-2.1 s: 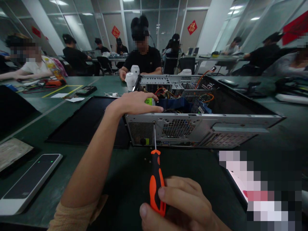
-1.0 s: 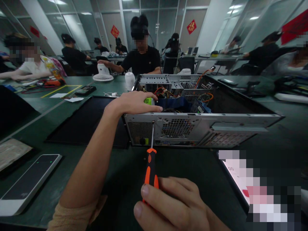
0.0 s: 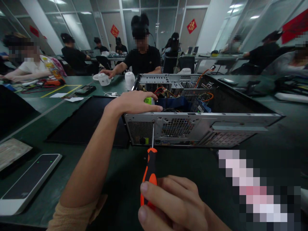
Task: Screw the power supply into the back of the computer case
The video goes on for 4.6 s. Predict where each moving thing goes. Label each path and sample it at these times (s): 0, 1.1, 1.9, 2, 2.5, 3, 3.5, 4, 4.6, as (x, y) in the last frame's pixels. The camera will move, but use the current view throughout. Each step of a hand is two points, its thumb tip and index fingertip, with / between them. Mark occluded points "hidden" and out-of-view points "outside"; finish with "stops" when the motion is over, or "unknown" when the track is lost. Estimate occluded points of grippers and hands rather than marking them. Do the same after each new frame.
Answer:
right hand: (150, 205)/(140, 213) (144, 204)/(133, 203) (149, 204)/(139, 206) (147, 198)/(140, 205) (141, 201)/(133, 200) (148, 196)/(136, 203) (151, 206)/(140, 216) (156, 212)/(148, 189) (143, 204)/(132, 209)

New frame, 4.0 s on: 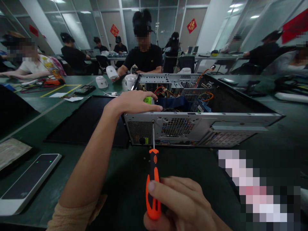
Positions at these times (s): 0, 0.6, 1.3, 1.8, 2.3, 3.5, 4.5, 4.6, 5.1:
orange and black screwdriver: (154, 172) (150, 169) (151, 170) (155, 169) (151, 170) (158, 167) (157, 169) (157, 169) (151, 169)
right hand: (156, 212)/(148, 189) (142, 204)/(132, 209) (150, 200)/(147, 206) (165, 212)/(144, 192) (146, 211)/(144, 196) (168, 210)/(148, 190) (149, 195)/(141, 199) (149, 190)/(144, 194) (149, 202)/(150, 195)

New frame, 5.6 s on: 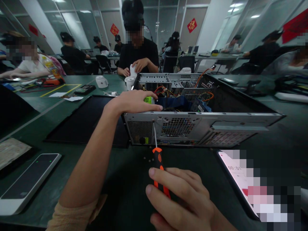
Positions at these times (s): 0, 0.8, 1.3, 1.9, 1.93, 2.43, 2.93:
orange and black screwdriver: (159, 166) (157, 166) (153, 168) (152, 168) (152, 168) (155, 169) (164, 165)
right hand: (158, 203)/(148, 190) (153, 195)/(143, 200) (161, 201)/(150, 200) (150, 193)/(146, 199) (150, 193)/(144, 199) (154, 194)/(152, 198) (161, 179)/(163, 181)

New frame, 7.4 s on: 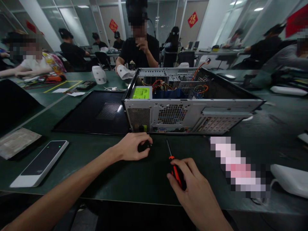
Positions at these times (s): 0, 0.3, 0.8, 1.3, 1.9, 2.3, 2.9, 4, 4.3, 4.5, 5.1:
orange and black screwdriver: (174, 164) (174, 165) (174, 165) (160, 171) (160, 171) (160, 171) (156, 171) (164, 164) stops
small silver screw: hidden hidden hidden (145, 141) (146, 139) (145, 139) (145, 139) (153, 136) stops
left hand: (147, 149)/(150, 145) (144, 149)/(147, 145) (148, 146)/(148, 147) (146, 137)/(143, 141) (144, 137)/(145, 141) (146, 137)/(145, 141) (147, 138)/(145, 140) (151, 147)/(153, 147) (149, 148)/(150, 145) (148, 149)/(149, 145) (146, 145)/(149, 141)
right hand: (173, 172)/(170, 164) (173, 174)/(169, 162) (176, 172)/(168, 163) (172, 185)/(161, 171) (169, 185)/(159, 170) (168, 186)/(158, 171) (159, 181)/(152, 169) (164, 171)/(159, 162) stops

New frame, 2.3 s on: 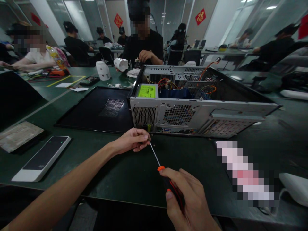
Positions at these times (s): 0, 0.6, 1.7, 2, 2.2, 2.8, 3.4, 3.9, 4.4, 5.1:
orange and black screwdriver: (164, 175) (159, 173) (167, 166) (166, 167) (167, 167) (166, 168) (163, 169) (165, 161) (159, 159) (152, 162)
small silver screw: (149, 140) (149, 139) (157, 137) (156, 138) (157, 137) (156, 139) (151, 137) (147, 133) (140, 131) (141, 131)
left hand: (150, 138)/(149, 141) (151, 138)/(148, 141) (153, 147)/(156, 147) (152, 149)/(152, 145) (151, 149)/(152, 146) (149, 145)/(152, 141) (153, 138)/(154, 139) (146, 131)/(147, 132) (140, 130)/(142, 130) (143, 129)/(142, 132)
right hand: (173, 190)/(163, 174) (162, 184)/(155, 171) (168, 174)/(162, 164) (168, 175)/(162, 164) (169, 175)/(163, 164) (168, 177)/(162, 166) (165, 177)/(158, 167) (167, 169)/(162, 159) (166, 177)/(161, 168) (157, 185)/(148, 179)

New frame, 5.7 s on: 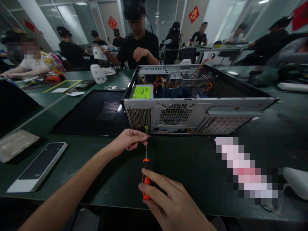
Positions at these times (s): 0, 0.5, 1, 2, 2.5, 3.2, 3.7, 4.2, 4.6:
orange and black screwdriver: (146, 170) (151, 161) (153, 161) (154, 161) (152, 160) (150, 160) (151, 160) (149, 159) (152, 161)
small silver screw: (146, 141) (150, 137) stops
left hand: (149, 138)/(149, 140) (150, 142)/(150, 141) (121, 114)/(114, 120) (160, 93)/(152, 87) (160, 93)/(152, 86) (160, 93)/(151, 87) (160, 93)/(155, 87) stops
right hand: (149, 196)/(138, 187) (153, 183)/(144, 175) (155, 183)/(147, 176) (158, 183)/(148, 174) (153, 181)/(144, 173) (151, 183)/(139, 176) (149, 184)/(139, 177) (149, 183)/(140, 173) (163, 192)/(136, 189)

